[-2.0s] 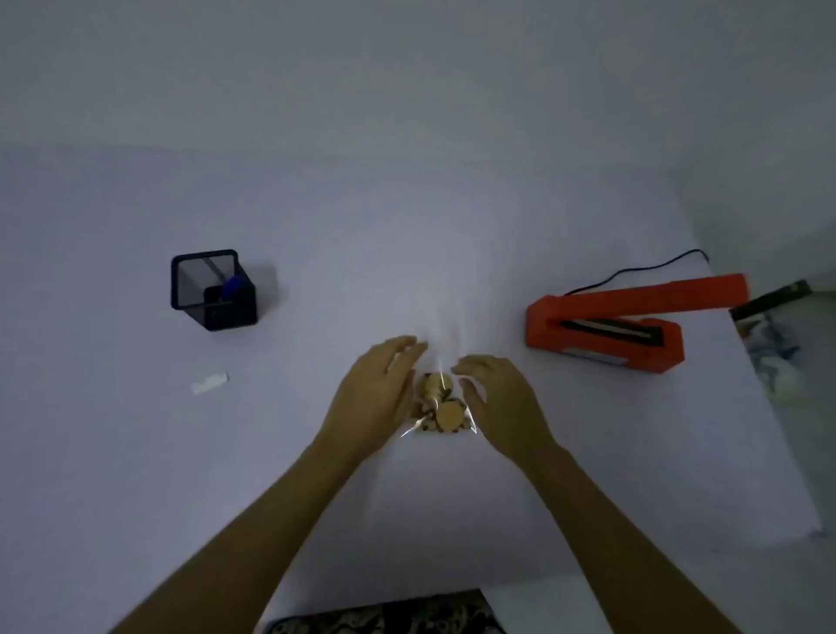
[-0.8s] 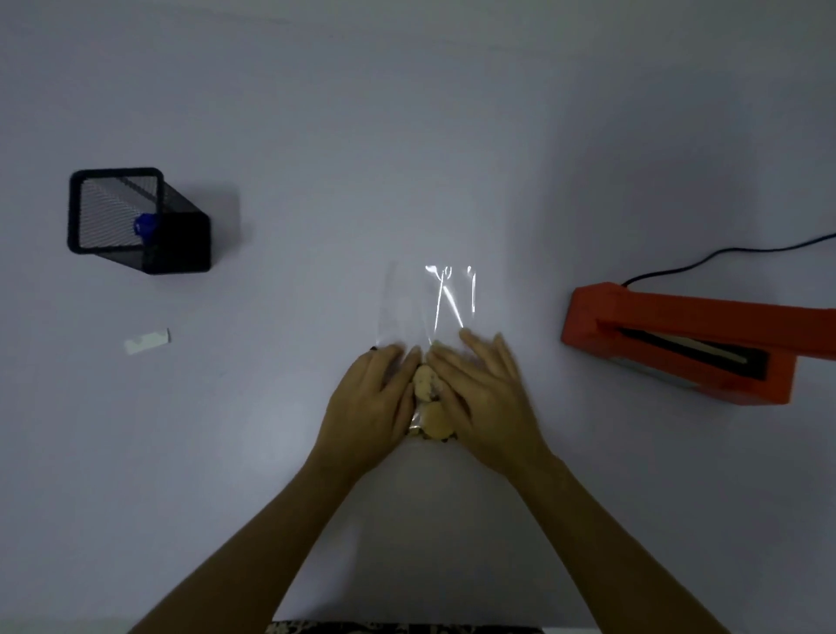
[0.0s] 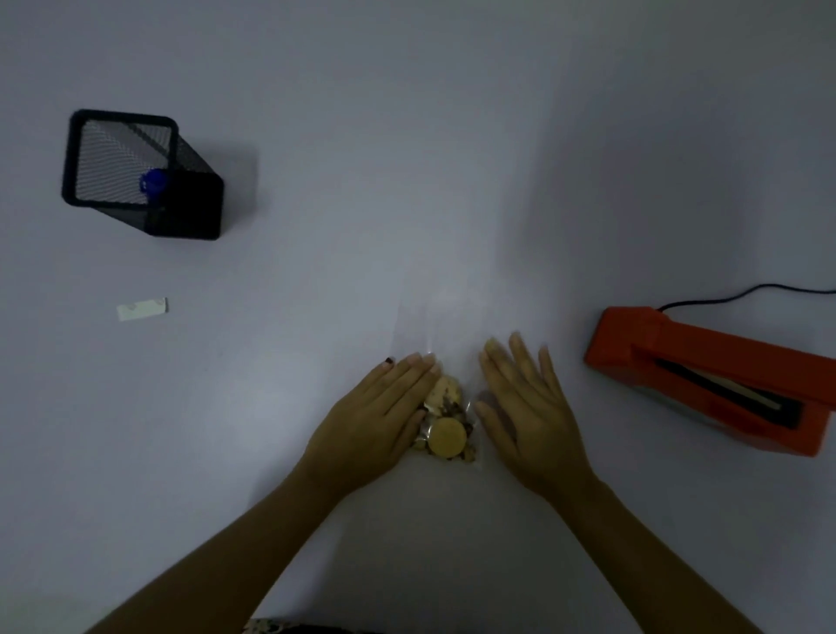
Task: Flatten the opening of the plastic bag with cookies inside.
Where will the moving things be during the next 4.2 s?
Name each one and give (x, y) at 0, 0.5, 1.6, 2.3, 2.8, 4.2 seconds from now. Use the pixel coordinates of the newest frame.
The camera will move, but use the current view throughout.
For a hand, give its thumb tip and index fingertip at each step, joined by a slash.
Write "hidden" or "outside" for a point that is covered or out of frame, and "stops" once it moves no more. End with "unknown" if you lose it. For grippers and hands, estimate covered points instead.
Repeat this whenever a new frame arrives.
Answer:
right hand: (478, 397)/(485, 350) (471, 356)/(473, 296) (430, 296)/(441, 232) (461, 362)/(510, 281) (506, 330)/(538, 283) (430, 271)/(429, 222)

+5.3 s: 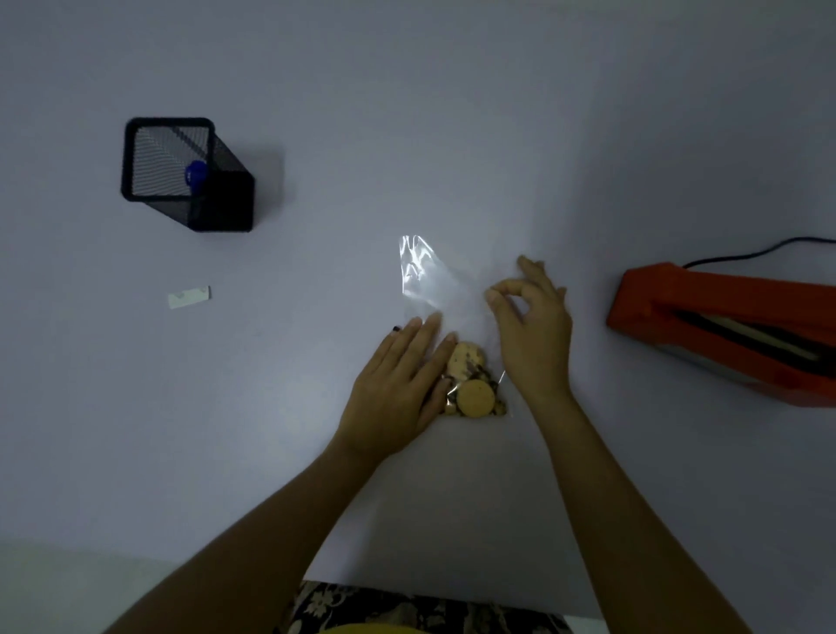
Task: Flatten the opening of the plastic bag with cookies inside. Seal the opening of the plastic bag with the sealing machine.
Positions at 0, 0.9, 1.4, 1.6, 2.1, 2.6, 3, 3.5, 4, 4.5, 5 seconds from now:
clear plastic bag of cookies: (465, 345) (507, 449) (687, 489) (722, 468) (711, 441) (713, 437) (711, 436) (706, 435) (700, 424) (681, 423) (674, 418)
orange heat sealing machine: (734, 333) (734, 333) (734, 333) (734, 333) (734, 333) (734, 333) (806, 342) (731, 331) (700, 327) (693, 328) (702, 328)
left hand: (447, 373)/(448, 332) (471, 395)/(491, 402) (664, 412)/(677, 425) (696, 391)/(706, 403) (707, 356)/(699, 374) (700, 351)/(702, 376) (703, 350)/(705, 376) (701, 347)/(699, 370) (699, 370)/(680, 375) (644, 406)/(648, 394) (635, 401)/(640, 391)
right hand: (491, 294)/(488, 294) (587, 424)/(573, 422) (781, 471)/(750, 467) (807, 433)/(779, 432) (787, 397)/(766, 400) outside outside outside outside outside outside

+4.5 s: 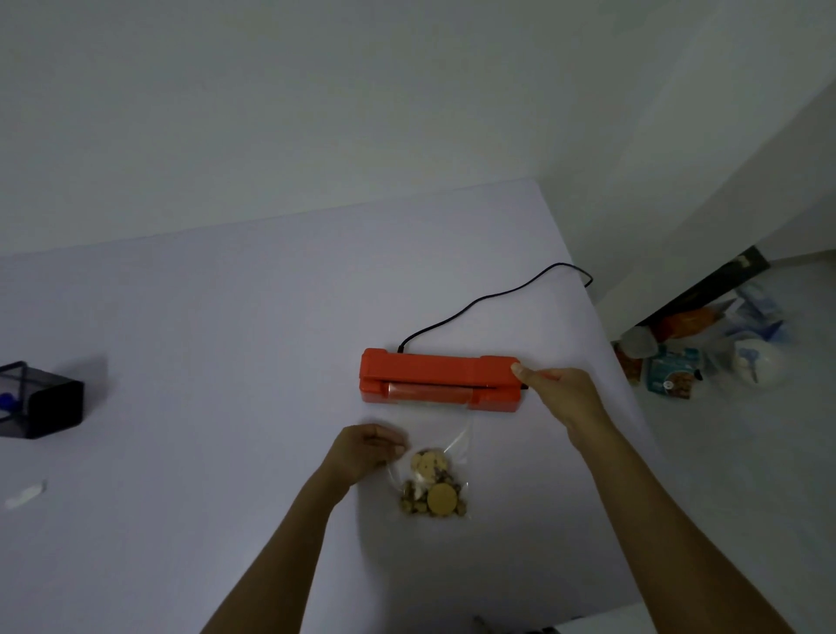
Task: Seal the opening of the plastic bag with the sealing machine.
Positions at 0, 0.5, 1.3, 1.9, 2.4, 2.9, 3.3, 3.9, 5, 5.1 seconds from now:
orange heat sealing machine: (440, 380) (441, 379) (440, 380) (442, 379) (406, 380) (435, 379) stops
left hand: (401, 453)/(403, 443) (398, 451)/(401, 442) (400, 452)/(402, 441) (399, 450)/(402, 442) (400, 452)/(402, 441) (399, 451)/(402, 443) (401, 421)/(382, 411) (467, 442)/(459, 451) (435, 437)/(429, 449) (433, 419)/(426, 433)
right hand: (512, 364)/(526, 386) (512, 362)/(520, 382) (513, 361)/(518, 379) (533, 357)/(520, 353) (406, 320)/(356, 269) (311, 327)/(251, 266) (466, 396)/(482, 327) (480, 407)/(489, 345) stops

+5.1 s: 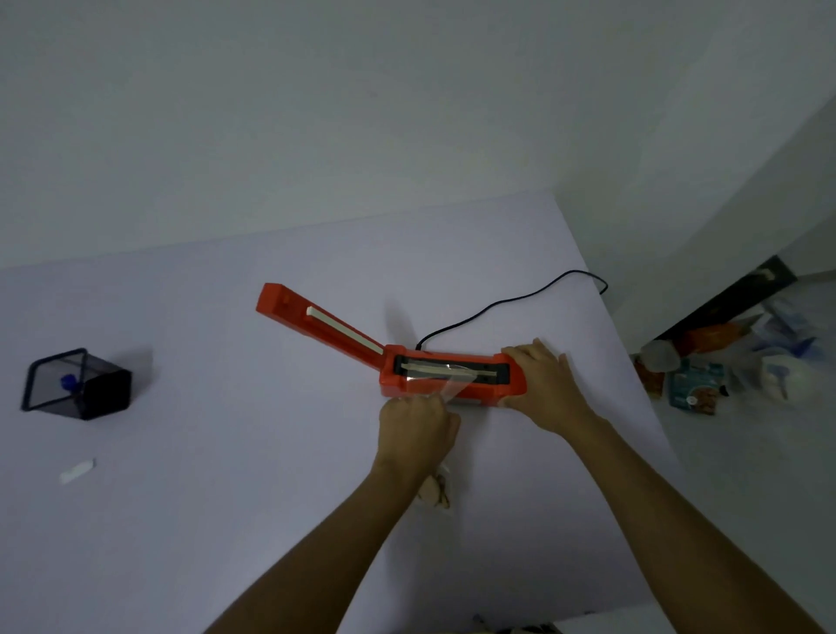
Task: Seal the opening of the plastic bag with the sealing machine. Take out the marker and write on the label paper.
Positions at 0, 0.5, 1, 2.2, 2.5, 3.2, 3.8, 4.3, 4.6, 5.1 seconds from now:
clear plastic bag of cookies: (436, 444) (408, 455) (393, 465) (412, 449) (376, 455) (255, 455) (262, 456) (202, 475) stops
blue marker: (69, 383) (69, 383) (69, 383) (69, 383) (69, 383) (69, 383) (69, 383) (69, 383) (68, 383) outside
left hand: (448, 411)/(441, 423) (418, 415)/(408, 440) (397, 447)/(384, 465) (378, 438)/(377, 438) (335, 449)/(344, 449) (209, 453)/(204, 429) (232, 506)/(238, 459) (59, 431)/(19, 399) (55, 436)/(27, 406) outside
right hand: (496, 399)/(506, 345) (495, 405)/(504, 351) (494, 405)/(510, 345) (436, 463)/(441, 438) (404, 463)/(400, 468) (287, 453)/(298, 445) (269, 493)/(288, 447) (73, 392)/(82, 357) (41, 388)/(56, 369) outside

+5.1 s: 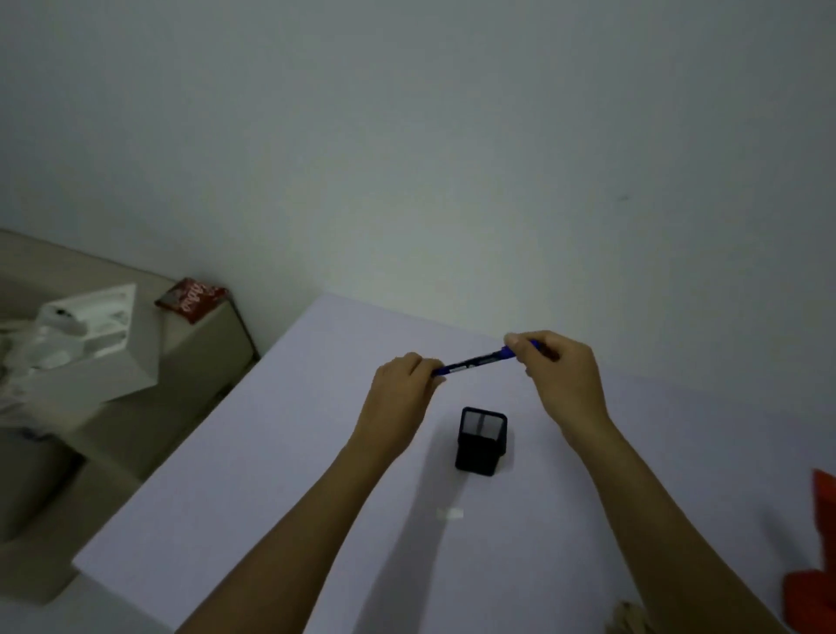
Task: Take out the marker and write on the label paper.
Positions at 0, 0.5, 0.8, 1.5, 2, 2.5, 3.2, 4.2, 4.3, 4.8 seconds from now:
blue marker: (486, 358) (477, 304) (627, 247) (492, 512) (456, 577) (458, 582) (456, 582) (486, 523) (486, 525) (472, 528)
small blue marker cap: hidden hidden (280, 322) (373, 432) (391, 476) stops
left hand: (441, 380)/(438, 362) (411, 326)/(405, 369) (282, 310)/(259, 339) (374, 433)/(376, 437) (393, 474)/(386, 471) (440, 514)/(437, 491) (442, 504)/(439, 499) (445, 511)/(467, 498) (452, 512)/(469, 502) (446, 510)/(451, 498)
right hand: (511, 334)/(506, 347) (422, 288)/(440, 327) (578, 215)/(581, 255) (462, 473)/(458, 489) (443, 535)/(451, 547) (443, 546)/(447, 543) (447, 567)/(455, 530) (464, 509)/(478, 505) stops

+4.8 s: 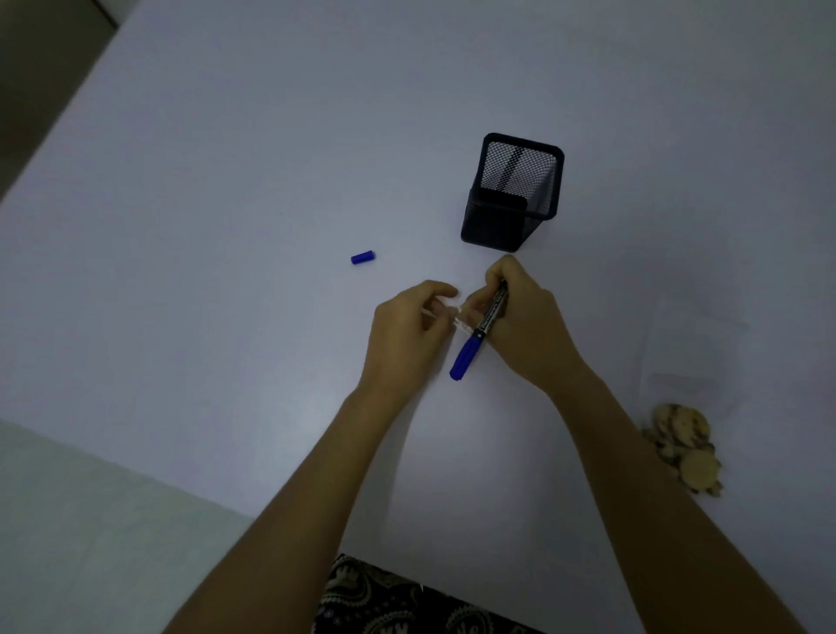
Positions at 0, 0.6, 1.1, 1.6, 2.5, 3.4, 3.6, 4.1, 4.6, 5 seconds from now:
blue marker: (482, 328) (475, 336) (494, 335) (508, 320) (507, 300) stops
left hand: (445, 304)/(453, 288) (449, 356)/(452, 323) (448, 349)/(452, 326) (449, 349)/(449, 326) (451, 348)/(450, 325) (453, 323)/(450, 310) (455, 324)/(453, 310) (457, 325)/(450, 308) (450, 321)/(448, 304) (447, 322)/(448, 307)
right hand: (471, 307)/(489, 300) (457, 293)/(473, 310) (452, 280)/(458, 296) (450, 276)/(466, 299) (458, 295)/(469, 309) (462, 287)/(477, 303) stops

